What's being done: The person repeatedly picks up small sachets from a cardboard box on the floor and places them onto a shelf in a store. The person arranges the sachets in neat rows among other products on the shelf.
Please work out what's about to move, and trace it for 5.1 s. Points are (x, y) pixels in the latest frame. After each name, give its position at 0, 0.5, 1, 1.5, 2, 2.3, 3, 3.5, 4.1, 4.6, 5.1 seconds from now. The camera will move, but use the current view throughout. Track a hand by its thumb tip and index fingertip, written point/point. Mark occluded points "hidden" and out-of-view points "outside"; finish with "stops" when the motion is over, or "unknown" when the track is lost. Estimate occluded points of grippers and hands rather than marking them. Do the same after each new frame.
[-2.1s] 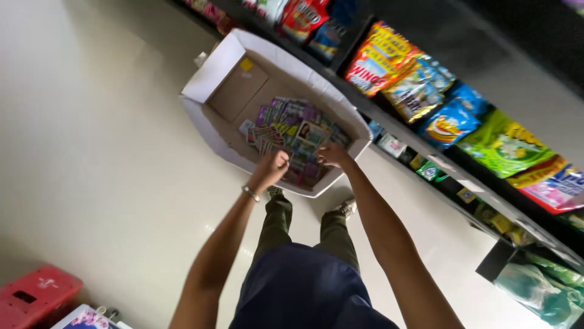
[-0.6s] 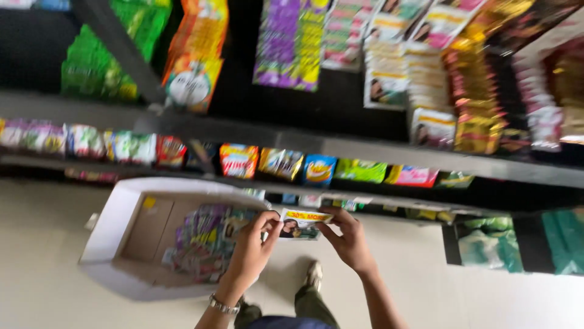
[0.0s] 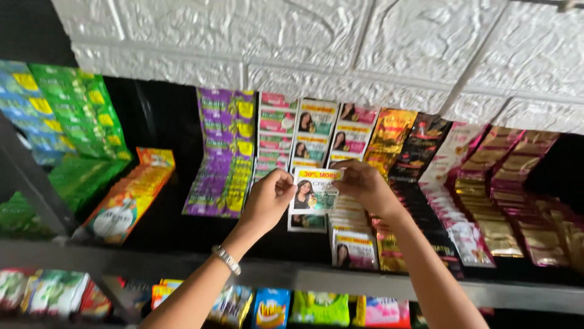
white and teal Cream Silk sachet: (316, 191) (316, 183) (315, 207) (317, 210) (307, 194) (307, 194) (307, 194) (307, 194) (307, 194) hidden hidden
white and teal Cream Silk sachet: hidden hidden hidden hidden hidden outside outside outside (284, 257) (323, 196) (313, 193)
left hand: (294, 187)/(289, 184) (300, 174)/(297, 173) (300, 203)/(296, 203) (302, 204)/(299, 204) (223, 278)/(228, 260) outside outside outside (264, 256)/(258, 235) (305, 191)/(302, 178) (301, 186)/(298, 172)
right hand: (336, 186)/(334, 173) (333, 173)/(334, 168) (327, 191)/(330, 187) (331, 190)/(335, 185) (268, 264)/(265, 258) outside outside outside (298, 266)/(301, 245) (341, 195)/(342, 179) (326, 185)/(325, 176)

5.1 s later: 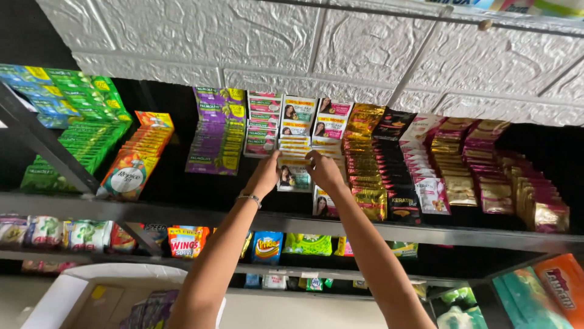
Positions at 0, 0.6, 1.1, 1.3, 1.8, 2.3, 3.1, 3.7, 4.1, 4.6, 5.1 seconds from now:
white and teal Cream Silk sachet: hidden hidden hidden hidden hidden (220, 306) (218, 303) (217, 300) (289, 220) (304, 184) (304, 185)
left hand: (283, 168)/(280, 154) (285, 176)/(281, 164) (283, 179)/(280, 167) (283, 179)/(280, 166) (226, 227)/(227, 212) outside outside (201, 303)/(202, 303) (269, 217)/(267, 215) (294, 175)/(290, 174) (299, 179)/(287, 179)
right hand: (307, 168)/(307, 158) (302, 182)/(305, 164) (303, 186)/(303, 169) (302, 186)/(303, 170) (236, 217)/(232, 210) (221, 326)/(225, 320) outside/(205, 328) (225, 298)/(227, 279) (307, 220)/(311, 210) (318, 170)/(319, 167) (311, 188)/(310, 170)

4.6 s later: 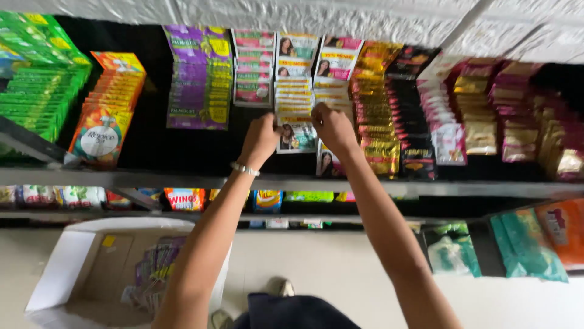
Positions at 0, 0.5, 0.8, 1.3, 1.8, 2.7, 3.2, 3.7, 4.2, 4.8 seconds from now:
white and teal Cream Silk sachet: (297, 134) (296, 136) (295, 135) (275, 146) stops
pink Palmolive sachet: hidden hidden hidden hidden hidden (193, 265) (188, 266) (172, 267) (165, 279) (191, 248)
left hand: (282, 124)/(277, 122) (289, 129)/(275, 129) (286, 129)/(272, 118) (163, 223)/(161, 214) (148, 297)/(147, 296) (168, 291)/(165, 288) (166, 286)/(154, 276) (167, 286)/(148, 275) (152, 285)/(156, 279) (172, 252)/(167, 234)
right hand: (313, 117)/(315, 114) (305, 140)/(303, 118) (303, 143)/(302, 119) (305, 120)/(298, 114) (205, 270)/(202, 265) (199, 268)/(200, 257) (192, 273)/(189, 269) (184, 265)/(185, 260) (179, 272)/(176, 266) (208, 254)/(205, 231)

